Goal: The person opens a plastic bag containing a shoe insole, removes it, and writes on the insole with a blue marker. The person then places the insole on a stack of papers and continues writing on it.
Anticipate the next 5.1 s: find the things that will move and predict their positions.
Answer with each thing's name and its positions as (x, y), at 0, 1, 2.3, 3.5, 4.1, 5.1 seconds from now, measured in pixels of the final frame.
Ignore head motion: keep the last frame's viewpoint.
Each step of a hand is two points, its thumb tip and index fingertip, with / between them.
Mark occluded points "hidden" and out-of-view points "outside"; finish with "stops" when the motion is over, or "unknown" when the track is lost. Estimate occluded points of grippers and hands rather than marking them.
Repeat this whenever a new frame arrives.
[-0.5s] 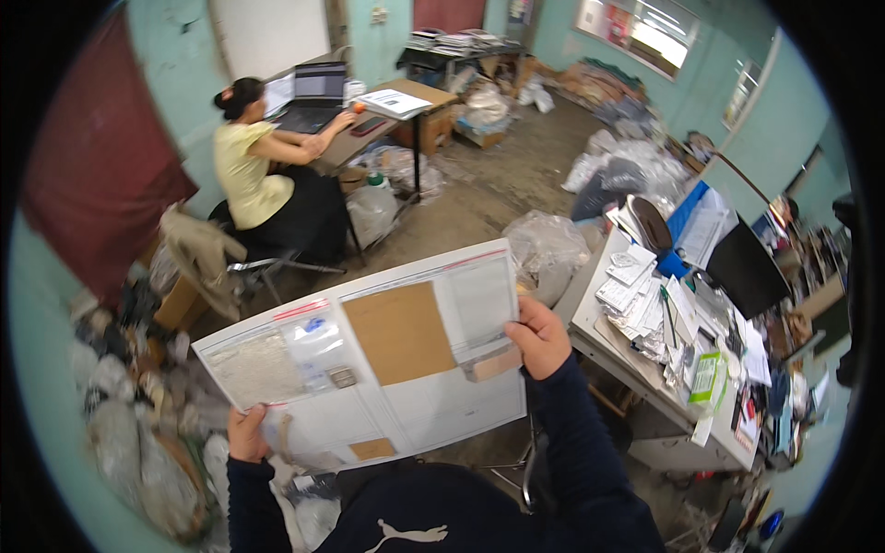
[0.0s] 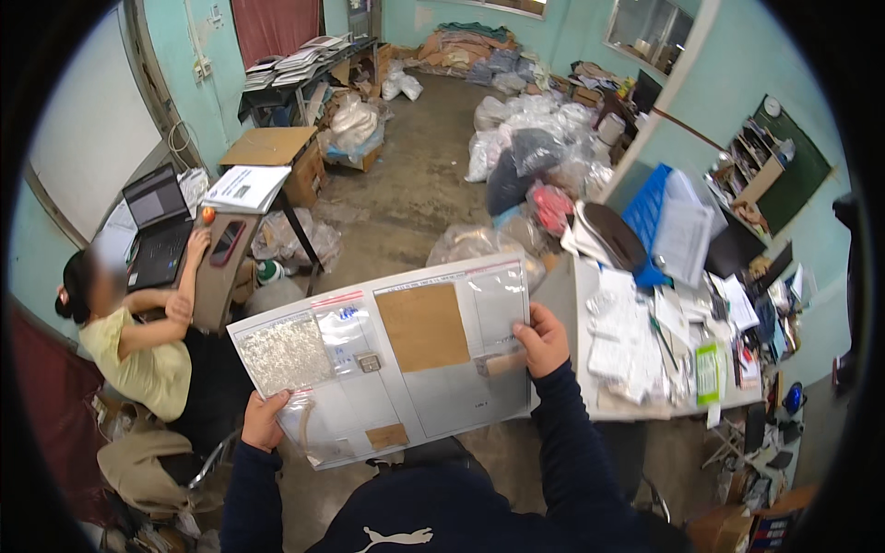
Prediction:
white sample card with material swatches: (390, 359) (420, 83) (498, 65) (597, 73) (647, 95) (705, 153)
left hand: (286, 394)/(289, 375) (371, 85)/(374, 86) (415, 74)/(412, 77) (529, 72)/(526, 73) (627, 85)/(627, 86) (693, 144)/(693, 145)
right hand: (517, 327)/(510, 306) (479, 76)/(476, 84) (506, 65)/(509, 68) (595, 72)/(597, 75) (643, 94)/(645, 97) (701, 150)/(702, 153)

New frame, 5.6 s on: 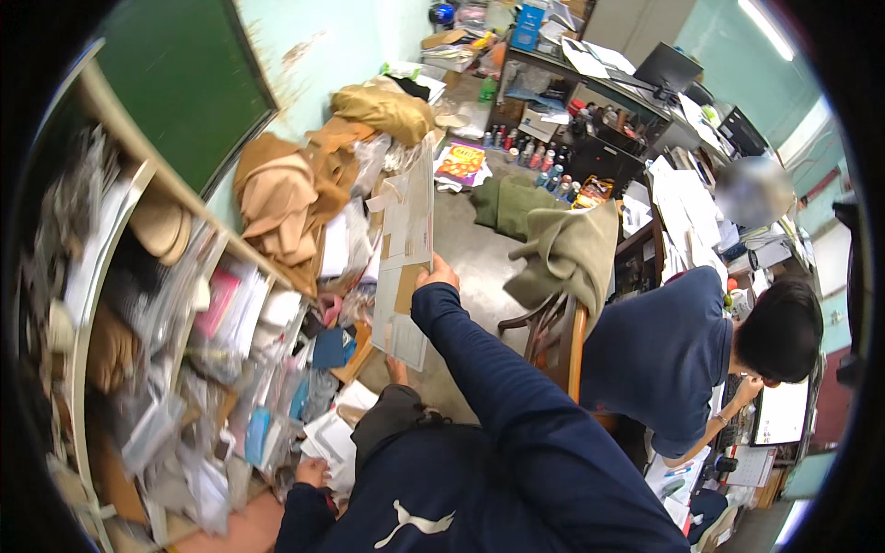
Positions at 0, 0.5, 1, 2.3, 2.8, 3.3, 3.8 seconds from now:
white sample card with material swatches: (404, 260) (475, 178) (549, 191) (540, 205) (515, 256) (500, 256) (496, 262)
blank white paper sheet: hidden (593, 251) (593, 251) (593, 251) (593, 251) (595, 258) (527, 207)
left hand: (324, 463)/(325, 464) (320, 294)/(320, 297) (402, 183)/(398, 186) (531, 199)/(530, 200) (516, 234)/(518, 239) (589, 244)/(583, 246) (532, 190)/(532, 189)
right hand: (424, 271)/(428, 257) (480, 186)/(489, 180) (547, 200)/(552, 203) (549, 216)/(560, 237) (502, 254)/(494, 259) (493, 253)/(487, 261) (490, 261)/(484, 268)

